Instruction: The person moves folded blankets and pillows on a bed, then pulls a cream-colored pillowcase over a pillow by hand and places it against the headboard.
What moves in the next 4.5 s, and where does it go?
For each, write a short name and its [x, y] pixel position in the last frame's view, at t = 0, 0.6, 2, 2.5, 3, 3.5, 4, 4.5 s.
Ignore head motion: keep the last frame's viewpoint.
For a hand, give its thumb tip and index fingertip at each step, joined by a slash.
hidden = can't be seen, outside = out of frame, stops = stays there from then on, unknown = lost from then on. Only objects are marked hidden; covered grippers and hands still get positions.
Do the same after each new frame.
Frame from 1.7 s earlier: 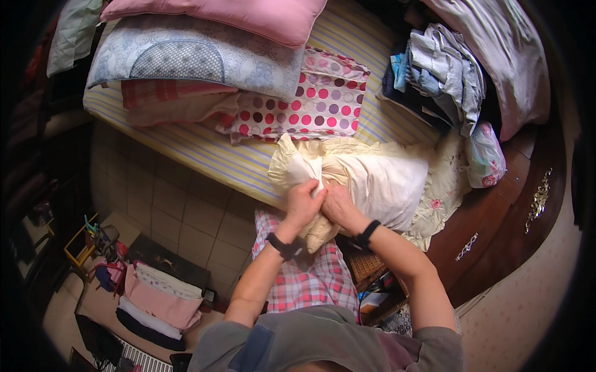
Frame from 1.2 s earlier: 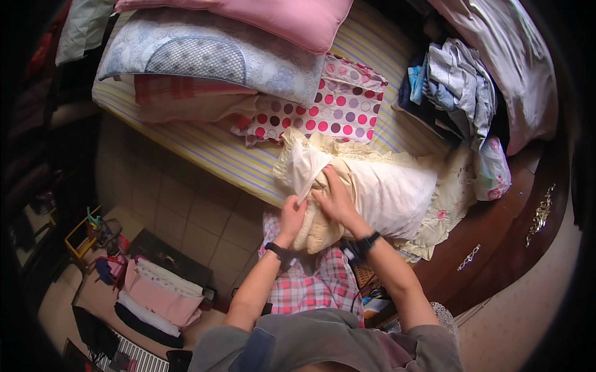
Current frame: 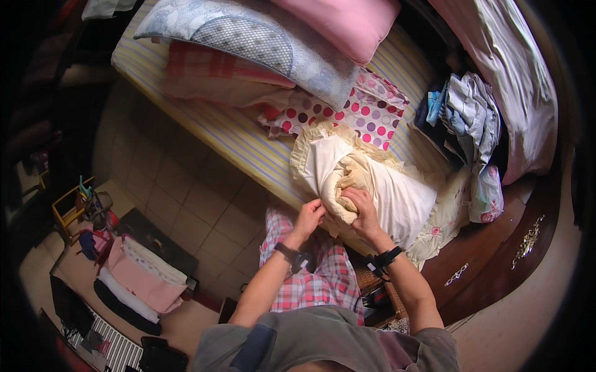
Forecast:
pillow in cream ruffled floral pillowcase: [363, 190] [352, 186] [354, 184] [348, 186] [353, 188] [359, 191] stops
left hand: [327, 207]/[329, 211] [309, 213]/[305, 217] [322, 207]/[320, 204] [309, 219]/[306, 221] [315, 212]/[312, 215] [326, 181]/[330, 170] [334, 154]/[335, 163] [338, 161]/[335, 163]
right hand: [342, 214]/[341, 196] [311, 222]/[303, 210] [318, 178]/[313, 165] [311, 223]/[306, 216] [308, 222]/[305, 214] [328, 193]/[334, 194] [313, 196]/[314, 196] [314, 217]/[328, 219]

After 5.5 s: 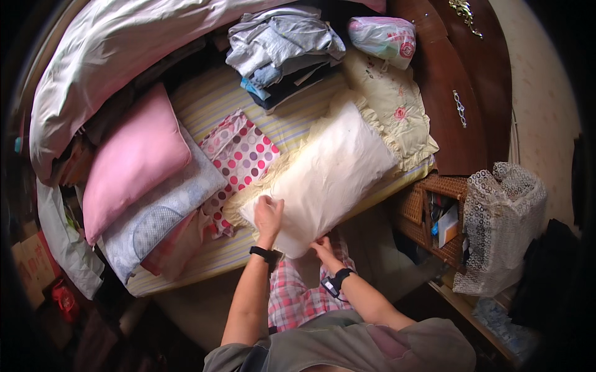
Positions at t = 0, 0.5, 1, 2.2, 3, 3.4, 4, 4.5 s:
pillow in cream ruffled floral pillowcase: [319, 179] [319, 205] [356, 275] [289, 164] [317, 157] [320, 156] [307, 158] [312, 157]
left hand: [281, 204]/[271, 202] [291, 208]/[282, 202] [310, 286]/[315, 274] [233, 130]/[212, 119] [284, 155]/[286, 131] [287, 147]/[290, 123] [257, 135]/[260, 112] [281, 174]/[289, 149]
right hand: [308, 242]/[314, 237] [349, 230]/[342, 228] [396, 229]/[383, 234] [338, 211]/[336, 207] [319, 183]/[329, 162] [332, 164]/[345, 147] [359, 176]/[374, 169] [332, 193]/[351, 183]

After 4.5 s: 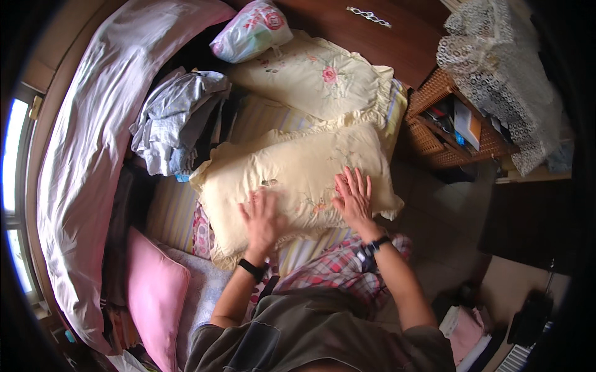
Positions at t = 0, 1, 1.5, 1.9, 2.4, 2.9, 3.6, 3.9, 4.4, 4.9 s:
pillow in cream ruffled floral pillowcase: [296, 182] [312, 202] [308, 210] [303, 198] [302, 200] [302, 197] [292, 194] [290, 190] [301, 195] [297, 196]
left hand: [282, 218]/[271, 192] [206, 225]/[220, 216] [193, 202]/[196, 183] [276, 219]/[270, 195] [252, 213]/[247, 205] [264, 206]/[253, 209] [256, 207]/[254, 210] [257, 209]/[255, 208] [264, 226]/[250, 206] [260, 221]/[255, 202]
right hand: [342, 197]/[350, 173] [416, 194]/[415, 188] [431, 151]/[425, 138] [354, 211]/[360, 190] [316, 224]/[320, 208] [280, 217]/[270, 213] [257, 221]/[255, 221] [255, 214]/[247, 208] [234, 185]/[235, 178] [268, 207]/[262, 196]

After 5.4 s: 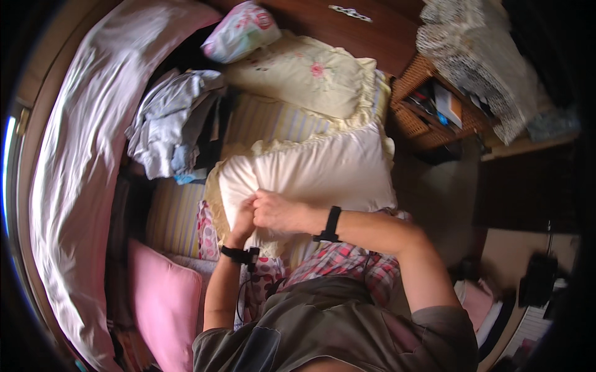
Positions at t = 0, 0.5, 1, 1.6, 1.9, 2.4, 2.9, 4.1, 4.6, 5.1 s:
pillow in cream ruffled floral pillowcase: [305, 184] [316, 183] [330, 163] [312, 162] [318, 156] [321, 157] [315, 159] [309, 166] stops
left hand: [263, 201]/[267, 192] [241, 158]/[242, 160] [235, 183]/[244, 175] [255, 198]/[255, 203] [301, 181]/[298, 151] [300, 192]/[298, 165] [261, 209]/[268, 202] [298, 203]/[298, 198] [259, 186]/[260, 191] [300, 212]/[303, 207]
right hand: [264, 216]/[269, 217] [330, 183]/[334, 177] [393, 151]/[393, 146] [338, 172]/[348, 153] [322, 156]/[330, 133] [364, 123]/[374, 113] [332, 189]/[331, 177] [302, 194]/[301, 191] [323, 207]/[327, 204] [336, 209]/[340, 205]

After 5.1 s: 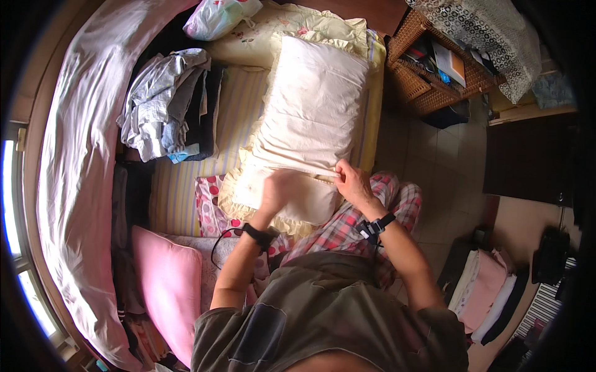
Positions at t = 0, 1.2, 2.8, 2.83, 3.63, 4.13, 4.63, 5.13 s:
pillow in cream ruffled floral pillowcase: [305, 128] [310, 125] [328, 117] [322, 123] [304, 152] [303, 129] [300, 129] [297, 138]
left hand: [296, 179]/[299, 174] [254, 160]/[259, 171] [279, 176]/[285, 163] [275, 180]/[282, 168] [245, 164]/[223, 150] [227, 120]/[222, 119] [260, 110]/[246, 90] [224, 32]/[205, 12]
right hand: [334, 173]/[338, 169] [331, 190]/[330, 184] [315, 184]/[309, 179] [318, 193]/[312, 189] [374, 139]/[385, 122] [396, 128]/[401, 123] [354, 84]/[360, 70] [300, 119]/[306, 94]

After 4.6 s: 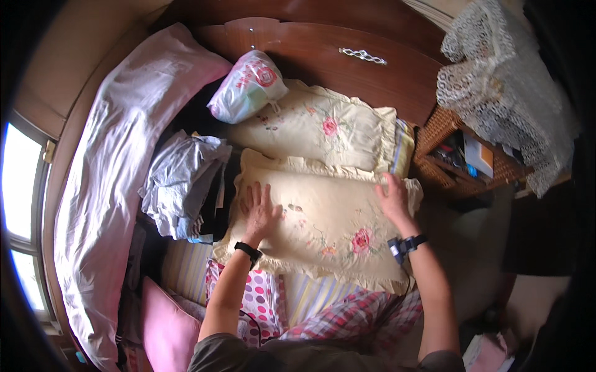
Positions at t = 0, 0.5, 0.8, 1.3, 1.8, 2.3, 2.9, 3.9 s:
pillow in cream ruffled floral pillowcase: [309, 126] [309, 126] [309, 126] [309, 126] [312, 123] [325, 166] [350, 232] [327, 223]
white plastic bag with red print: [247, 87] [246, 86] [246, 90] [151, 255] [185, 276] stops
left hand: [277, 208]/[265, 186] [249, 116]/[231, 91] [230, 101]/[223, 94] [134, 278]/[129, 268] [281, 239]/[268, 218] [270, 237]/[260, 221] [267, 205]/[267, 197] [289, 222]/[285, 197]
right hand: [374, 190]/[381, 175] [314, 224]/[323, 200] [313, 221]/[321, 196] [349, 177]/[357, 165] [353, 151]/[356, 152] [435, 192]/[417, 184] [430, 246]/[437, 233] [381, 237]/[392, 216]

